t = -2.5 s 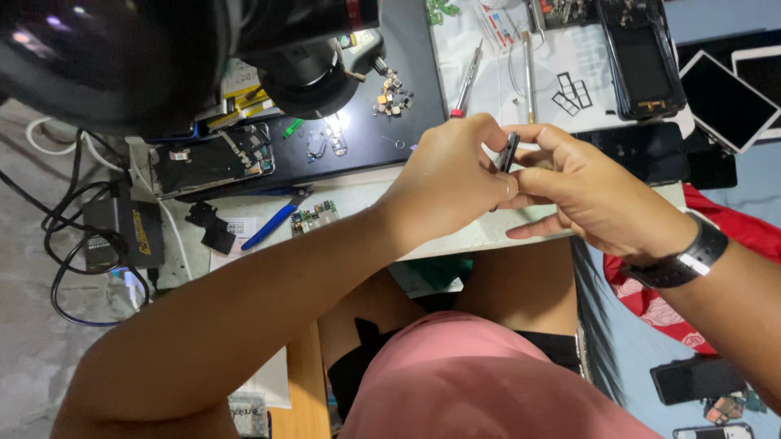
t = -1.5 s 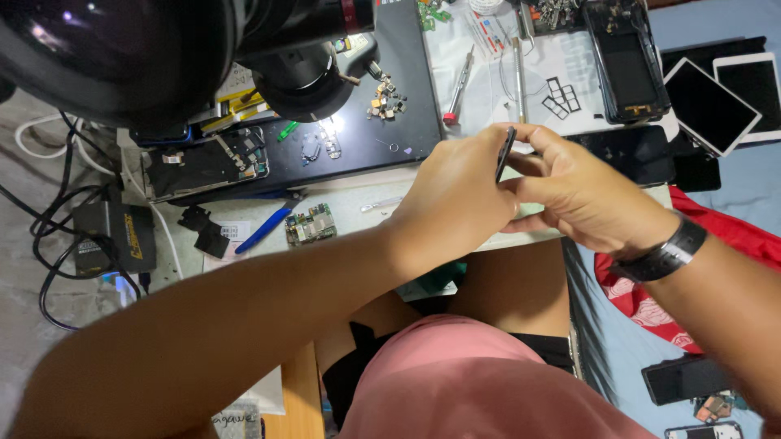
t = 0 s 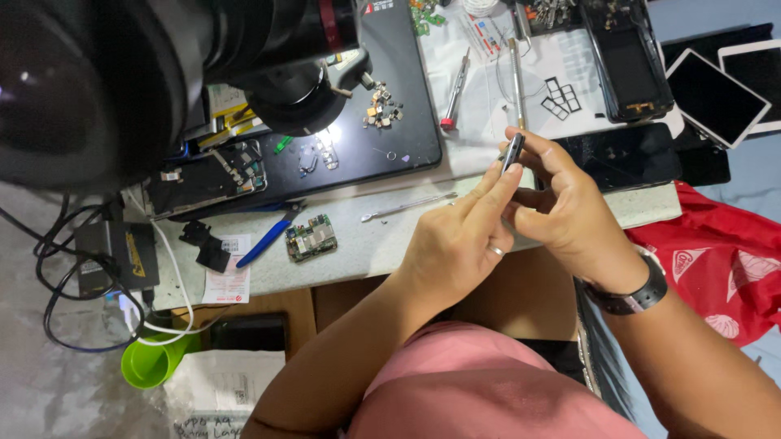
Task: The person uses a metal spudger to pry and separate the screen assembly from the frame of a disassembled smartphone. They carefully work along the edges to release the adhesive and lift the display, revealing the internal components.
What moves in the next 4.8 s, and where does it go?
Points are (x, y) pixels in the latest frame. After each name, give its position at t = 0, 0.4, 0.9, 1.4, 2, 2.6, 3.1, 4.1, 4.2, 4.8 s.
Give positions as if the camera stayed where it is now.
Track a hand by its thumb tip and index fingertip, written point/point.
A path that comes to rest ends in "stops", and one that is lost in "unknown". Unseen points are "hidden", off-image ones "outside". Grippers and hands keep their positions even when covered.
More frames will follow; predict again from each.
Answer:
smartphone body with orange flex cables: (514, 154) (519, 156) (517, 154) (521, 160) (526, 179) (508, 171) (522, 173) (519, 179) stops
thin outer phone frame: (510, 152) (516, 154) (513, 154) (516, 159) (513, 173) (502, 169) stops
left hand: (495, 221)/(511, 167) (513, 221)/(516, 170) (513, 222)/(516, 166) (496, 203)/(509, 160) (504, 209)/(512, 172) (481, 201)/(485, 170) (476, 209)/(474, 181) (472, 217)/(474, 200) (472, 217)/(474, 202) (470, 217)/(468, 205)
right hand: (509, 209)/(510, 136) (508, 207)/(517, 132) (509, 203)/(516, 129) (515, 200)/(532, 122) (515, 214)/(537, 155) (478, 212)/(514, 165) (500, 194)/(533, 153) (490, 208)/(517, 163) stops

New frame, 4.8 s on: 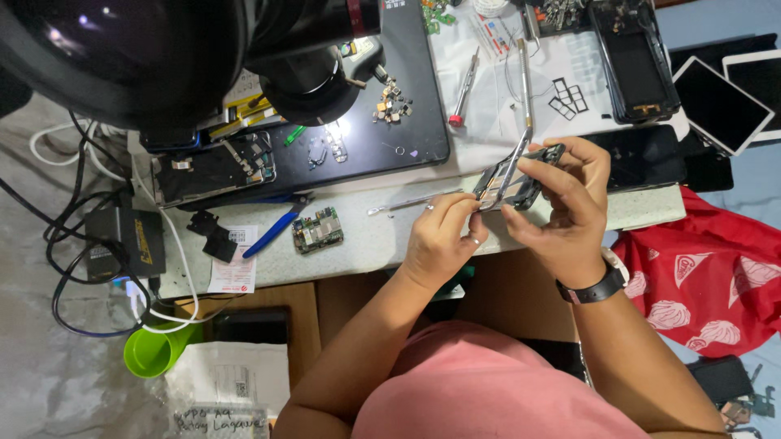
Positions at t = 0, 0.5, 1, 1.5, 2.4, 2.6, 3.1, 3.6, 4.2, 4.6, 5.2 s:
smartphone body with orange flex cables: (528, 178) (528, 178) (525, 178) (525, 178) (522, 180) (524, 181) (531, 174) (514, 184) (505, 177) (498, 171) (496, 170)
thin outer phone frame: (508, 171) (504, 171) (505, 170) (505, 169) (502, 167) (503, 166) (518, 167) (501, 180) (496, 172) (492, 168) (488, 164)
metal spudger: (415, 201) (415, 201) (415, 201) (415, 201) (415, 201) (415, 201) (415, 201) (426, 200) (381, 198) stops
left hand: (475, 213)/(475, 201) (473, 215)/(481, 194) (478, 215)/(483, 190) (478, 214)/(486, 191) (467, 214)/(472, 193) (466, 212)/(469, 193) (471, 214)/(476, 194) (414, 216)/(418, 206) (446, 229)/(440, 210) (461, 216)/(465, 205) (462, 217)/(458, 205)
right hand: (500, 208)/(523, 163) (498, 207)/(520, 160) (496, 204)/(521, 161) (497, 204)/(520, 159) (498, 204)/(517, 157) (505, 207)/(520, 157) (479, 208)/(546, 137) (498, 183)/(500, 169) (490, 170)/(517, 147) (483, 183)/(517, 149) (478, 191)/(523, 143)

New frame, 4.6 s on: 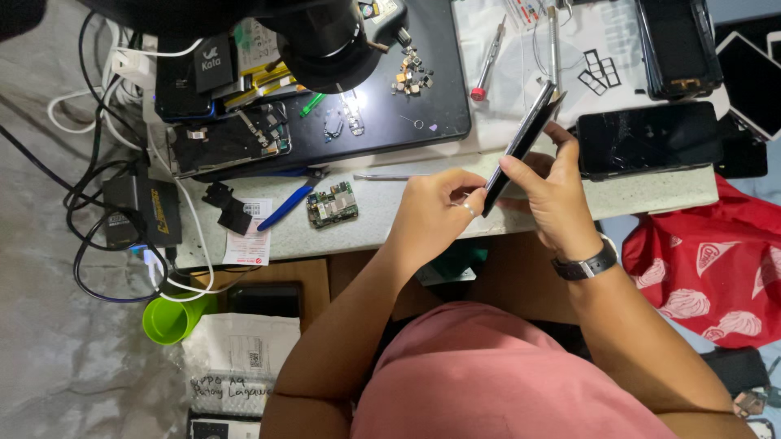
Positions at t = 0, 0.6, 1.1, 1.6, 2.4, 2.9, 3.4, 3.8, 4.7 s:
smartphone body with orange flex cables: (522, 148) (520, 146) (504, 132) (500, 133) (498, 135) (495, 140) (495, 141) (493, 141) (503, 142)
thin outer phone frame: (516, 144) (512, 140) (502, 132) (497, 133) (495, 135) (492, 140) (491, 141) (491, 140) (500, 142)
left hand: (480, 194)/(485, 182) (481, 195)/(477, 183) (495, 193)/(482, 179) (488, 189)/(482, 177) (493, 189)/(480, 181) (488, 177)/(477, 173) (483, 179)/(478, 174) (487, 183)/(478, 174) (487, 203)/(484, 182)
right hand: (505, 161)/(543, 126) (500, 169)/(550, 119) (493, 182)/(505, 137) (496, 182)/(502, 139) (495, 185)/(502, 138) (491, 183)/(500, 138) (496, 180)/(502, 136) (491, 181)/(503, 135) (496, 192)/(510, 143)

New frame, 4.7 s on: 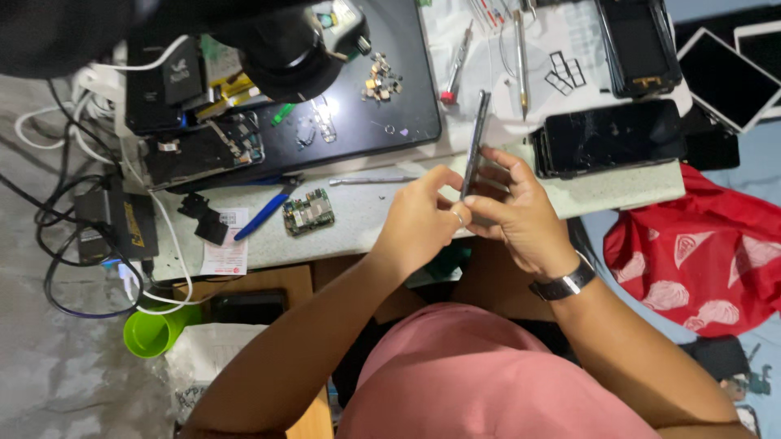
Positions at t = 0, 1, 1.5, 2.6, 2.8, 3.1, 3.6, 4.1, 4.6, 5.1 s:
smartphone body with orange flex cables: (475, 151) (472, 150) (475, 143) (502, 149) (498, 149) (500, 148) (507, 146) (516, 143) (497, 149) (498, 160)
thin outer phone frame: (472, 151) (470, 150) (473, 143) (493, 145) (490, 144) (488, 141) (496, 140) (511, 141) (496, 147) (460, 125)
left hand: (462, 212)/(459, 191) (459, 204)/(461, 186) (459, 204)/(452, 190) (460, 210)/(464, 186) (457, 210)/(458, 189) (460, 206)/(456, 191) (454, 193)/(453, 175) (463, 222)/(454, 185) (466, 217)/(436, 168) (418, 188)/(427, 169)
right hand: (470, 200)/(482, 151) (473, 198)/(484, 153) (470, 196)/(481, 149) (473, 190)/(503, 143) (468, 194)/(499, 141) (470, 192)/(501, 137) (479, 183)/(499, 133) (496, 182)/(491, 141) (509, 183)/(489, 142) (508, 171)/(486, 137)

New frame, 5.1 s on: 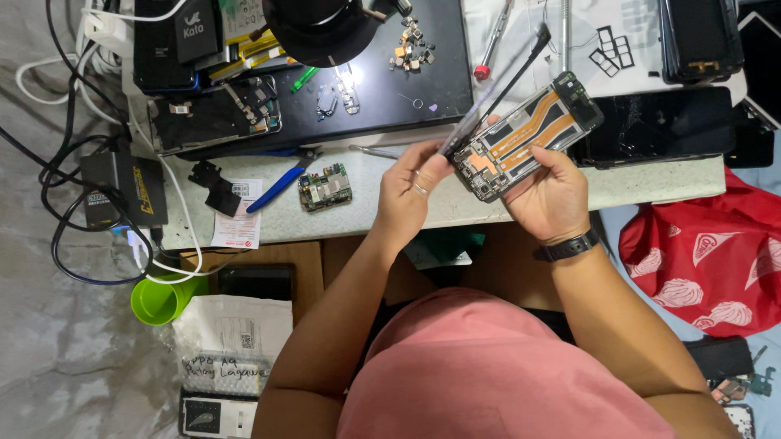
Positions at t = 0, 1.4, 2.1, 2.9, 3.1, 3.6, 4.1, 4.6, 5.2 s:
smartphone body with orange flex cables: (527, 138) (517, 139) (533, 142) (512, 137) (510, 135) (487, 141) (502, 103) (491, 101) (471, 94)
thin outer phone frame: (491, 98) outside outside (721, 24) stops
left hand: (440, 163)/(449, 144) outside outside (456, 187)/(434, 152) (442, 174)/(425, 137) (407, 133)/(405, 112) (437, 158)/(441, 143) (460, 161)/(449, 125) (456, 160)/(439, 124)
right hand: (538, 151)/(516, 113) (519, 153)/(507, 124) (518, 156)/(513, 135) (507, 153)/(504, 128) (567, 137)/(526, 112) (525, 153)/(523, 126) (546, 144)/(538, 118) (522, 146)/(521, 120) (498, 159)/(500, 157)

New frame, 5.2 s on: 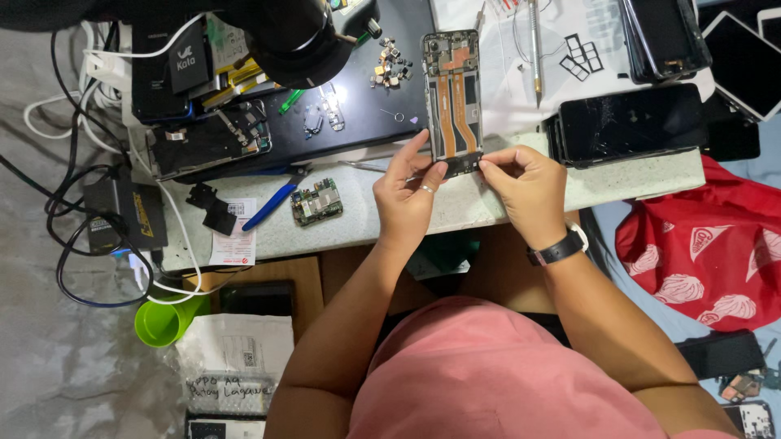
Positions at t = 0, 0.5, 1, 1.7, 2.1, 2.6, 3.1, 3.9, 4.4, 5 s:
smartphone body with orange flex cables: (453, 104) (457, 103) (456, 104) (454, 104) (449, 101) (479, 100) (488, 102) (488, 105) (497, 110) (499, 107)
left hand: (443, 166)/(425, 134) (451, 171)/(432, 136) (451, 172)/(431, 136) (443, 167)/(420, 130) (436, 161)/(418, 129) (453, 164)/(442, 132) (485, 187)/(474, 156) (495, 192)/(477, 164) (498, 190)/(481, 159) (490, 188)/(495, 173)
right hand: (484, 164)/(486, 161) (482, 162)/(485, 164) (481, 163)/(485, 164) (489, 160)/(490, 150) (502, 147)/(491, 138) (501, 133)/(488, 105) (507, 141)/(501, 108) (520, 153)/(508, 109) (519, 151)/(496, 109) (520, 150)/(507, 105)

